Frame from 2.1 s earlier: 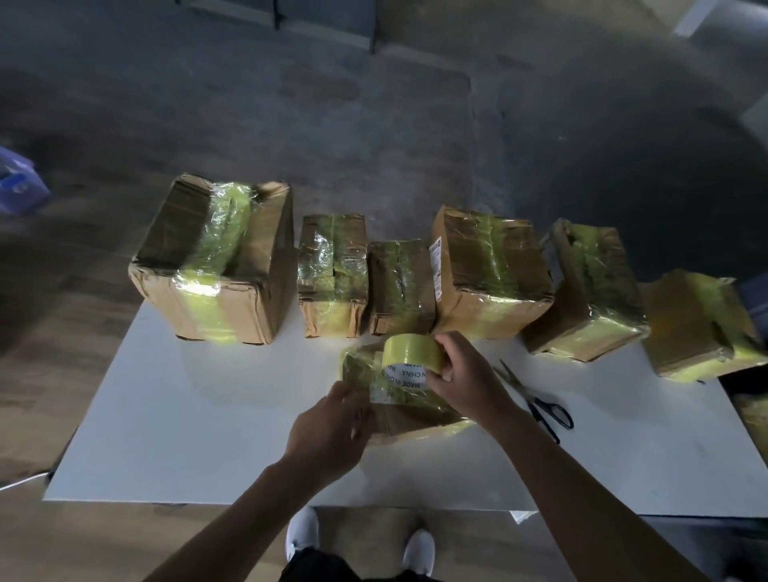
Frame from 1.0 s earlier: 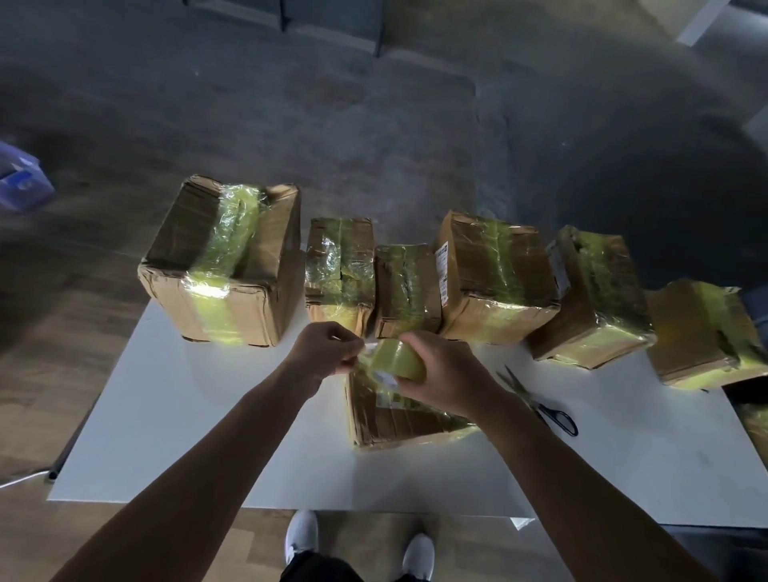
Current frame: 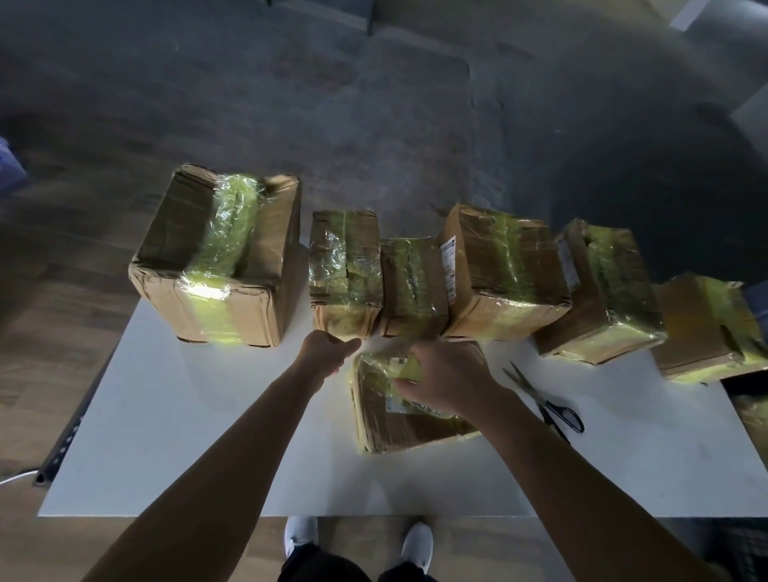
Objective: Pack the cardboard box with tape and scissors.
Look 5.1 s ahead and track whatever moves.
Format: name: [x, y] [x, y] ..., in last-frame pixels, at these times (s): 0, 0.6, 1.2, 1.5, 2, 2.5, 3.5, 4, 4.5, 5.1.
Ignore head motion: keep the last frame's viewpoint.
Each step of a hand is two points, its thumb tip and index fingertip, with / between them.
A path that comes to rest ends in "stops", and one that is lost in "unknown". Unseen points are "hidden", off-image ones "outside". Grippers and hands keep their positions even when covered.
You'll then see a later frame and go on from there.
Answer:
small cardboard box with barcode label: [414, 406] [416, 405] [419, 406] [420, 404] [406, 395] [402, 395] [400, 396] [401, 394] [397, 389] [424, 399]
roll of yellow packing tape: [408, 372] [409, 374] [435, 385] [469, 408] [468, 416] [497, 427] [521, 435] [497, 439] [504, 432] [531, 392]
left hand: [358, 343]/[343, 358] [348, 364]/[354, 372] [372, 346]/[377, 356] [372, 344]/[376, 354] [351, 349]/[353, 356] [347, 344]/[346, 358] [442, 426]/[431, 375] [434, 431]/[442, 379] [447, 413]/[478, 385] [455, 387]/[464, 346]
right hand: [390, 374]/[411, 364] [391, 378]/[409, 359] [427, 403]/[419, 357] [456, 425]/[455, 382] [458, 425]/[450, 387] [479, 427]/[468, 392] [506, 438]/[496, 413] [490, 448]/[484, 423] [501, 446]/[494, 411] [532, 404]/[513, 364]

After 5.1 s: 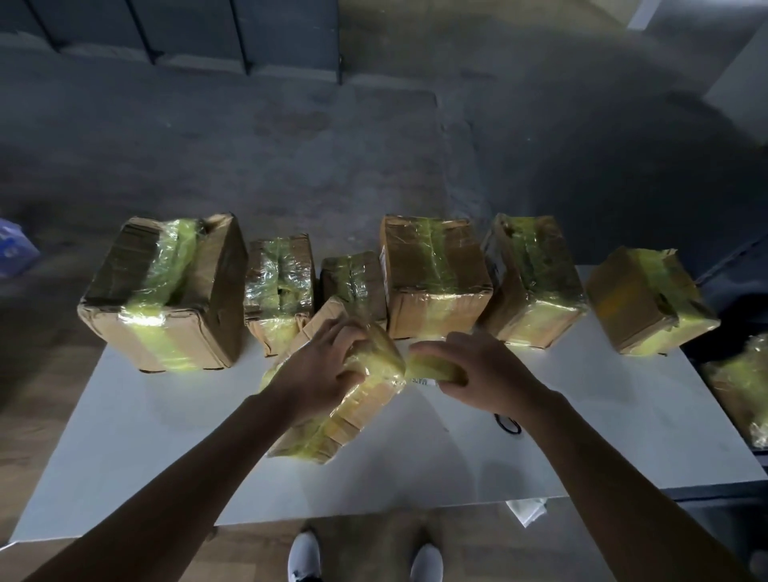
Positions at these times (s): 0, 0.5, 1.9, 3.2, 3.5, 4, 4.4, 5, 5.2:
small cardboard box with barcode label: [334, 386] [331, 376] [318, 395] [341, 408] [343, 406] [338, 406] [343, 401] stops
roll of yellow packing tape: [433, 368] [431, 362] [352, 339] [342, 386] [360, 386] [362, 377] [399, 377] [432, 388] [434, 392]
left hand: [364, 372]/[368, 335] [340, 359]/[331, 319] [330, 369]/[323, 314] [301, 396]/[297, 362] [314, 408]/[297, 363] [346, 422]/[325, 368] [368, 420]/[344, 365] [400, 427]/[361, 365] [412, 430]/[384, 367]
right hand: [438, 380]/[413, 344] [425, 373]/[412, 336] [355, 348]/[337, 309] [345, 392]/[321, 362] [363, 384]/[333, 360] [371, 385]/[341, 351] [402, 376]/[370, 350] [431, 387]/[410, 371] [431, 390]/[411, 370]

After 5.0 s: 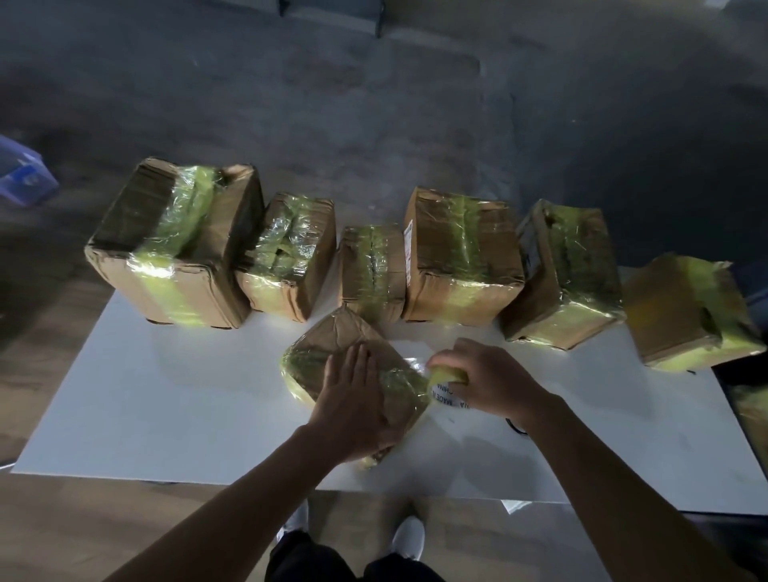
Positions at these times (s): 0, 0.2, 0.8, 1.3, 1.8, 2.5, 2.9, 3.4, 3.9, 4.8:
small cardboard box with barcode label: [354, 382] [351, 379] [362, 378] [358, 373] [355, 368] [380, 375] [363, 379] [335, 373] [336, 374] [334, 360]
roll of yellow packing tape: [448, 384] [449, 388] [459, 420] [459, 393] [453, 360] [457, 369] [428, 358] [428, 368] [391, 365] [399, 356]
left hand: [408, 419]/[375, 348] [420, 424]/[398, 354] [419, 422]/[403, 356] [414, 389]/[416, 349] [383, 360]/[374, 312] [379, 360]/[373, 311] [367, 337]/[381, 315] [352, 324]/[350, 312] [382, 339]/[362, 319] [377, 337]/[356, 288]
right hand: [446, 383]/[426, 362] [446, 386]/[427, 363] [461, 423]/[442, 400] [461, 398]/[445, 363] [455, 364]/[434, 336] [455, 374]/[435, 346] [430, 359]/[408, 337] [423, 375]/[406, 334] [386, 382]/[377, 336] [410, 358]/[405, 321]

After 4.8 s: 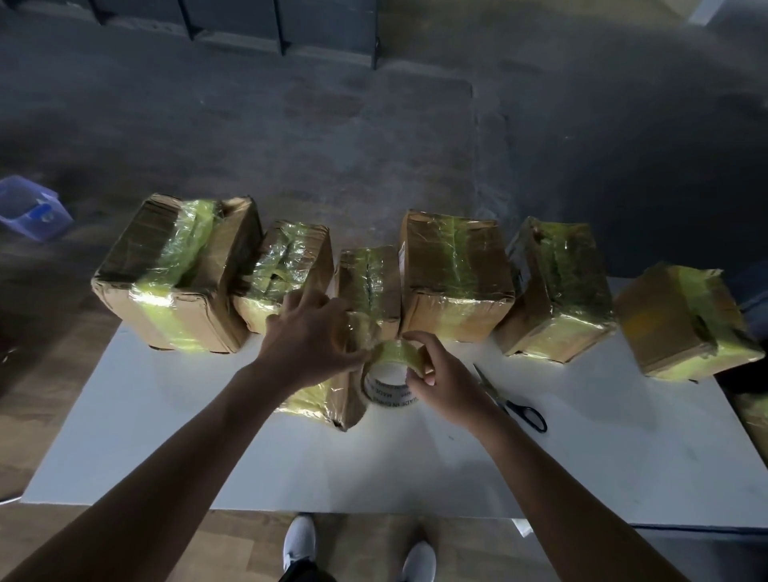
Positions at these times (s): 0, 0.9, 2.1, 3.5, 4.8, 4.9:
small cardboard box with barcode label: [326, 378] [338, 387] [368, 362] stops
roll of yellow packing tape: [394, 373] [406, 387] [421, 410] [441, 389] [452, 377] [452, 373]
black-handled scissors: [510, 403] [510, 403] [492, 387] [487, 362] [458, 349] [455, 345]
left hand: [370, 355]/[349, 308] [391, 353]/[371, 330] [371, 447]/[376, 449] [410, 408]/[407, 419] [425, 395]/[426, 398] [425, 392]/[425, 396]
right hand: [405, 375]/[398, 339] [409, 387]/[413, 367] [487, 386]/[487, 392] [494, 383]/[496, 364] [458, 349]/[481, 348] [458, 349]/[480, 345]

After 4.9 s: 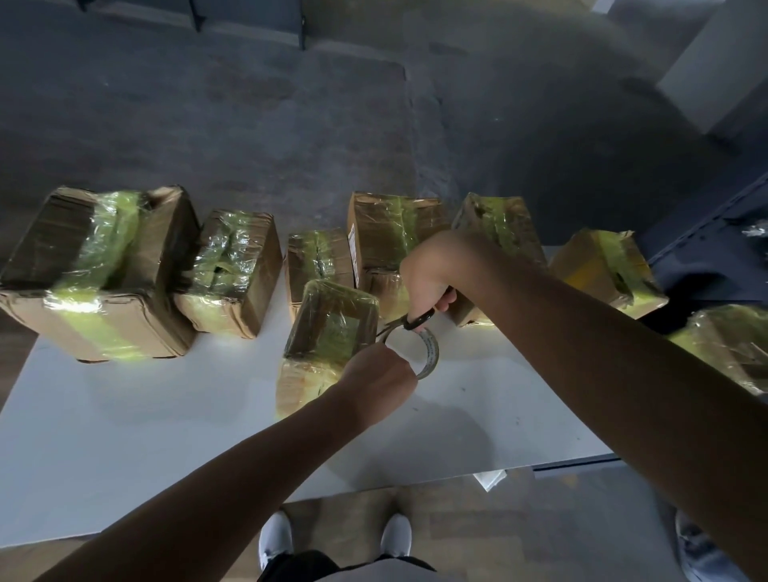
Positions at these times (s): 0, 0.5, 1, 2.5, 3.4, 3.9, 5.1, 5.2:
small cardboard box with barcode label: [326, 344] [326, 344] [326, 344] [326, 344] [326, 344] [313, 364] [297, 382] [294, 389]
roll of yellow packing tape: [409, 350] [413, 355] [423, 373] [406, 369] [413, 394] [398, 400] stops
black-handled scissors: [410, 320] [413, 318] [416, 312] [435, 376] [423, 359] [430, 362] stops
left hand: [386, 372]/[386, 376] [386, 375]/[389, 383] [386, 378]/[391, 383] [375, 387]/[375, 396] [413, 386]/[406, 395] [325, 325]/[292, 280] [292, 353]/[268, 311] [279, 360]/[259, 321]
right hand: [413, 326]/[433, 319] [424, 319]/[448, 310] [430, 312]/[447, 308] [433, 335]/[432, 360] [416, 366]/[426, 374] [367, 338]/[353, 301] [298, 340]/[296, 321] [291, 359]/[290, 337]

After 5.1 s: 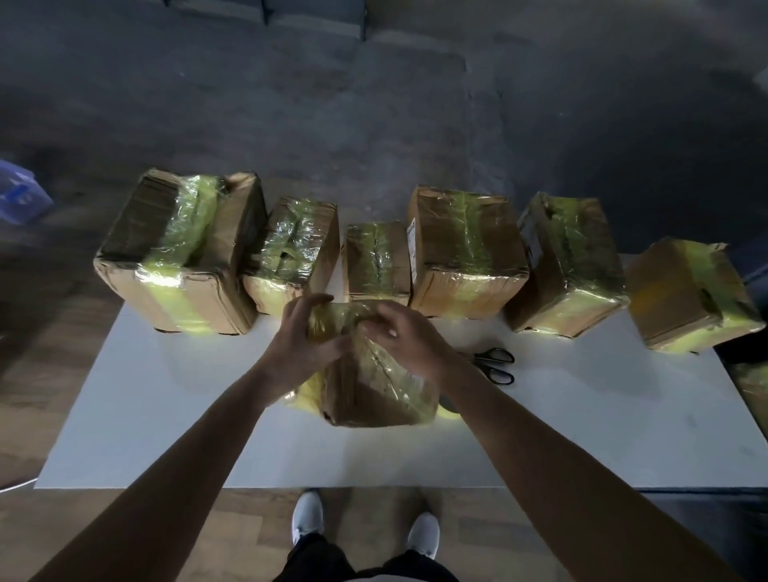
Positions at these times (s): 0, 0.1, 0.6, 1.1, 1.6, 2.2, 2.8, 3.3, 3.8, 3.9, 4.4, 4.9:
small cardboard box with barcode label: [364, 370] [361, 377] [350, 391] [350, 384] [346, 382] [347, 384] [348, 381] [373, 392] [341, 392] [341, 390] [366, 328] [380, 301]
left hand: [355, 341]/[331, 297] [342, 346]/[322, 306] [311, 340]/[310, 325] [295, 343]/[299, 341] [297, 358]/[298, 327] [380, 429]/[360, 372] [338, 439]/[350, 390] [358, 366]/[363, 374] [354, 339]/[336, 342] [350, 336]/[334, 337] [331, 291]/[335, 303] [325, 263]/[347, 276]
right hand: [359, 328]/[357, 309] [350, 346]/[350, 324] [310, 365]/[316, 336] [322, 396]/[313, 365] [380, 418]/[362, 390] [406, 418]/[385, 405] [410, 415]/[395, 393] [416, 336]/[419, 311] [395, 333]/[392, 320] [387, 335]/[390, 313] [397, 301]/[387, 273] [418, 303]/[417, 304]

